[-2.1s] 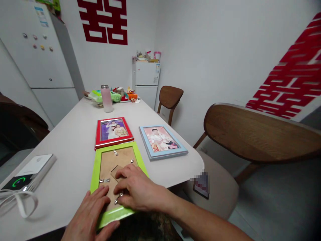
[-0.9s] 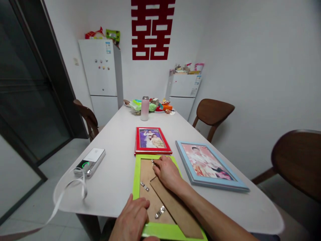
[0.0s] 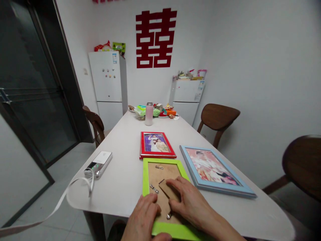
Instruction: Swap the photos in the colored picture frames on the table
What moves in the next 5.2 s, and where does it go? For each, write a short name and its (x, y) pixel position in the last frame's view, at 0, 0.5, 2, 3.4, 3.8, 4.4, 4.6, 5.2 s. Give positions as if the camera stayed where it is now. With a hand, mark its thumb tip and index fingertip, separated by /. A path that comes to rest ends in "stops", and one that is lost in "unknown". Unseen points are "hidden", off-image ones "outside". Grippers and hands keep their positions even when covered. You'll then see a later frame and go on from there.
lime green picture frame: (169, 195) (169, 195) (176, 192) (170, 194) stops
brown backing board with stand: (167, 193) (149, 186) (125, 187) stops
photo of woman in yellow dress with paper insert: hidden (176, 188) (178, 180) (155, 189) (153, 191) (161, 169) (164, 169) (176, 192)
left hand: (167, 236)/(162, 214) (136, 179)/(131, 170) (183, 200)/(186, 179) unknown
right hand: (175, 199)/(166, 185) (172, 191)/(166, 178) (196, 189)/(194, 168) (172, 194)/(170, 184) (168, 188)/(163, 173) (175, 167)/(167, 160) (178, 172)/(170, 170) (182, 172)/(175, 164)

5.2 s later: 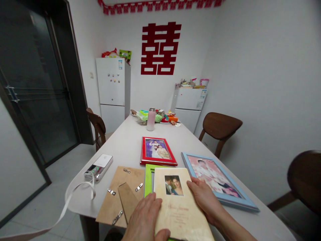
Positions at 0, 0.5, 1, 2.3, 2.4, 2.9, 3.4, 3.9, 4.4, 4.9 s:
brown backing board with stand: (124, 194) (124, 194) (124, 194) (159, 200) (170, 200) stops
photo of woman in yellow dress with paper insert: (177, 202) (173, 202) (172, 202) (178, 189) hidden hidden hidden hidden hidden hidden
left hand: (160, 235)/(162, 202) (162, 236)/(161, 205) (168, 229)/(165, 204) (153, 237)/(152, 205) outside/(163, 209) (165, 229)/(165, 209) outside/(165, 214) outside/(164, 214) outside/(163, 213) outside/(163, 214)
right hand: (183, 181)/(176, 172) (182, 181)/(172, 177) (180, 184)/(182, 189) (179, 232)/(166, 208) (190, 234)/(179, 211) (190, 232)/(179, 212) (182, 197)/(177, 191) (179, 192)/(174, 186) (161, 171)/(162, 173) (160, 173)/(159, 175)

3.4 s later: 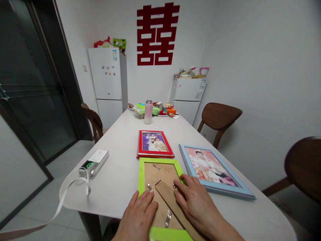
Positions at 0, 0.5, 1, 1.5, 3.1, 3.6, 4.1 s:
left hand: outside/(159, 206) outside/(158, 206) outside/(158, 205) outside/(158, 206) outside/(158, 215) (161, 228)/(163, 221) unknown
right hand: (177, 189)/(173, 183) (174, 184)/(169, 178) (157, 163)/(158, 166) (155, 166)/(154, 168) outside/(163, 225) (213, 207)/(204, 197) unknown

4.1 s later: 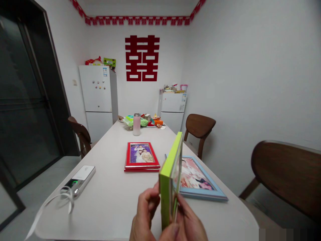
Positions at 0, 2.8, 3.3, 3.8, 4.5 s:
red picture frame: (141, 154) (150, 204) (149, 201) (147, 204) (147, 204)

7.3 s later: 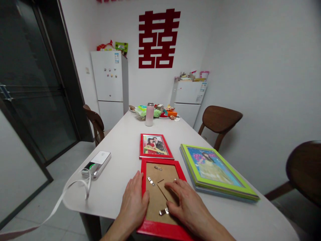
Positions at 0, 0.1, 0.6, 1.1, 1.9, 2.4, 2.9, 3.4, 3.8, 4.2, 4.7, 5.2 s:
brown backing board with stand: (166, 191) (166, 190) (131, 183) (117, 188) stops
red picture frame: (166, 193) (166, 193) (166, 193) (166, 193) (178, 196) (174, 197) (172, 197) stops
brown backing board with stand: (166, 191) (166, 190) (131, 183) (117, 188) stops
purple wedding photo with paper insert: hidden hidden (166, 194) (166, 194) (175, 192) (148, 187) (143, 192) (145, 193) (142, 188) (148, 173) (181, 195) (178, 193)
left hand: (145, 191)/(142, 174) (146, 191)/(142, 174) (122, 174)/(124, 169) (110, 177)/(108, 168) (150, 194)/(145, 172) (150, 173)/(144, 151) (123, 189)/(121, 169) (131, 206)/(135, 183) (144, 223)/(150, 188) (142, 180)/(141, 165) (158, 221)/(156, 189) (158, 226)/(160, 194)
right hand: (172, 201)/(165, 187) (174, 200)/(167, 185) (164, 190)/(159, 178) (189, 195)/(187, 179) (193, 188)/(195, 167) (191, 186)/(194, 168) (192, 192)/(189, 180) (186, 191)/(184, 181) (153, 184)/(147, 174) (160, 171)/(155, 169) (188, 179)/(183, 169) (184, 178)/(176, 167)

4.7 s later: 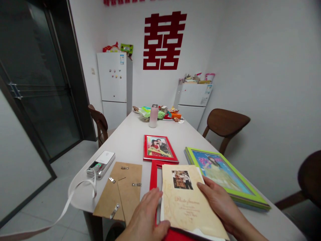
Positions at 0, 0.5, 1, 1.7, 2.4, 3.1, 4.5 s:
brown backing board with stand: (121, 190) (121, 190) (121, 190) (121, 192) (146, 191) (169, 193) (169, 192)
red picture frame: (176, 198) (176, 198) (176, 198) (176, 198) (176, 198) (169, 195) (170, 194)
brown backing board with stand: (121, 190) (121, 190) (121, 190) (121, 192) (146, 191) (169, 193) (169, 192)
purple wedding photo with paper insert: (187, 199) (182, 197) (179, 196) (175, 197) (177, 190) hidden hidden
left hand: (163, 225)/(161, 191) (162, 230)/(164, 197) (163, 233)/(166, 203) (122, 239)/(131, 197) (151, 230)/(146, 191) (166, 220)/(166, 199) unknown
right hand: (194, 183)/(188, 172) (189, 182)/(180, 170) (186, 179)/(182, 178) (177, 186)/(176, 172) (167, 219)/(154, 187) (189, 216)/(179, 196) unknown

